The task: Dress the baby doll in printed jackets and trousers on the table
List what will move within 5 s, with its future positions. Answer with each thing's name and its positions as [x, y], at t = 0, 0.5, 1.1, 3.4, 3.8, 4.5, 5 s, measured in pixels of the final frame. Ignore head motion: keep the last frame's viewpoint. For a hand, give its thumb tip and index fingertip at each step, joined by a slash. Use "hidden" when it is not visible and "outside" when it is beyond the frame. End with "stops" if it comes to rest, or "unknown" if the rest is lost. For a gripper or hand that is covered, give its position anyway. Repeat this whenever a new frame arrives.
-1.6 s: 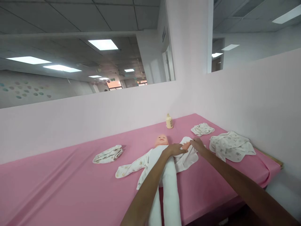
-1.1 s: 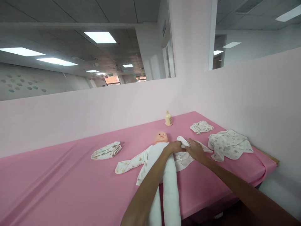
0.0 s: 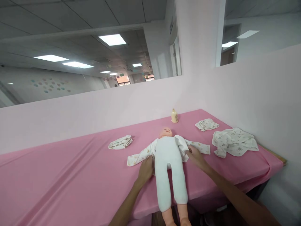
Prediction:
left hand: [154, 161]/[155, 163] [153, 157]/[156, 157] [147, 155]/[146, 159] [159, 137]/[161, 137] [160, 139]/[162, 137] [165, 140]/[167, 138] [166, 140]/[167, 141]
right hand: [186, 150]/[188, 153] [178, 160]/[180, 160] [181, 159]/[182, 161] [172, 136]/[171, 139] [171, 135]/[171, 138] [171, 137]/[168, 138] [169, 138]/[166, 138]

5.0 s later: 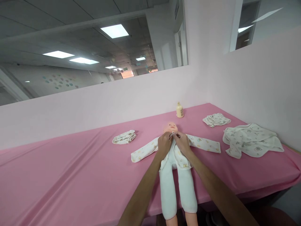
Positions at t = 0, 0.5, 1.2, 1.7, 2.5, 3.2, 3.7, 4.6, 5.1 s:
left hand: [170, 136]/[172, 137] [172, 137]/[173, 135] [170, 134]/[170, 137] [170, 140]/[170, 138] [166, 140]/[167, 141] [169, 143]/[171, 144] [172, 143]/[174, 144] [170, 139]/[170, 144] [171, 158]/[169, 153]
right hand: [174, 134]/[171, 134] [173, 136]/[169, 136] [173, 138]/[171, 137] [176, 136]/[173, 137] [177, 136]/[173, 139] [173, 141]/[171, 142] [174, 143]/[170, 142] [173, 146]/[169, 141] [180, 157]/[178, 153]

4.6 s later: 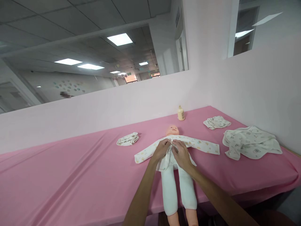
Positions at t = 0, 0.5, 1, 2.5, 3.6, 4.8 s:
left hand: [172, 141]/[171, 145] [172, 158]/[170, 153] [167, 152]/[170, 149] [171, 154]/[175, 155] [170, 152]/[172, 159] [156, 171]/[160, 167]
right hand: [174, 147]/[170, 143] [181, 158]/[179, 153] [181, 159]/[178, 155] [176, 156]/[171, 156] [175, 158]/[171, 153] [195, 169]/[192, 172]

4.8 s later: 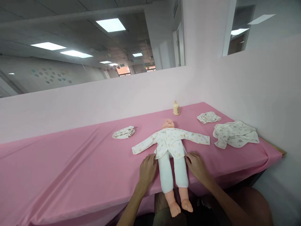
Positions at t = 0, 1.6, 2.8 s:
printed baby trousers: [124, 132] hidden [189, 165]
right hand: [188, 157]/[184, 160] [190, 155]/[188, 153] [203, 136]/[199, 134]

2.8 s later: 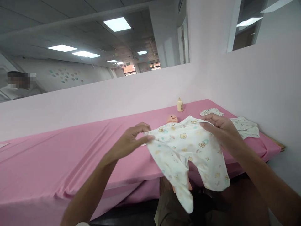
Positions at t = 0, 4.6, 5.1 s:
printed baby trousers: [188, 149] [205, 190] [192, 166]
left hand: [155, 137]/[152, 140] [180, 172]/[191, 166] [188, 169]/[192, 163]

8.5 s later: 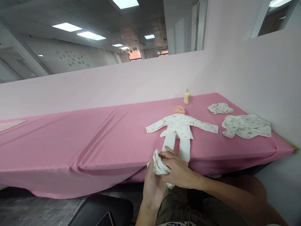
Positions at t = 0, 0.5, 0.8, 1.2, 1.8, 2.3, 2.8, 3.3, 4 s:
baby doll: [178, 132] [178, 132] [178, 132] [178, 132] [178, 131] [178, 125] stops
printed baby trousers: [160, 165] [169, 168] [169, 168] [169, 170] [170, 151] [170, 143] [169, 144] [168, 150] [172, 156]
left hand: [154, 158]/[162, 151] [167, 160]/[169, 149] [169, 167]/[171, 153] [169, 166]/[169, 155] [169, 163]/[160, 154] [169, 153]/[165, 147] [170, 152]/[166, 146] [171, 131]/[165, 135] [170, 137]/[166, 138]
right hand: [162, 178]/[159, 174] [168, 160]/[168, 161] [172, 158]/[172, 160] [172, 164]/[172, 165] [171, 144]/[173, 144] [170, 133]/[171, 133] [177, 142]/[176, 141] [172, 143]/[173, 135] [180, 164]/[183, 171]

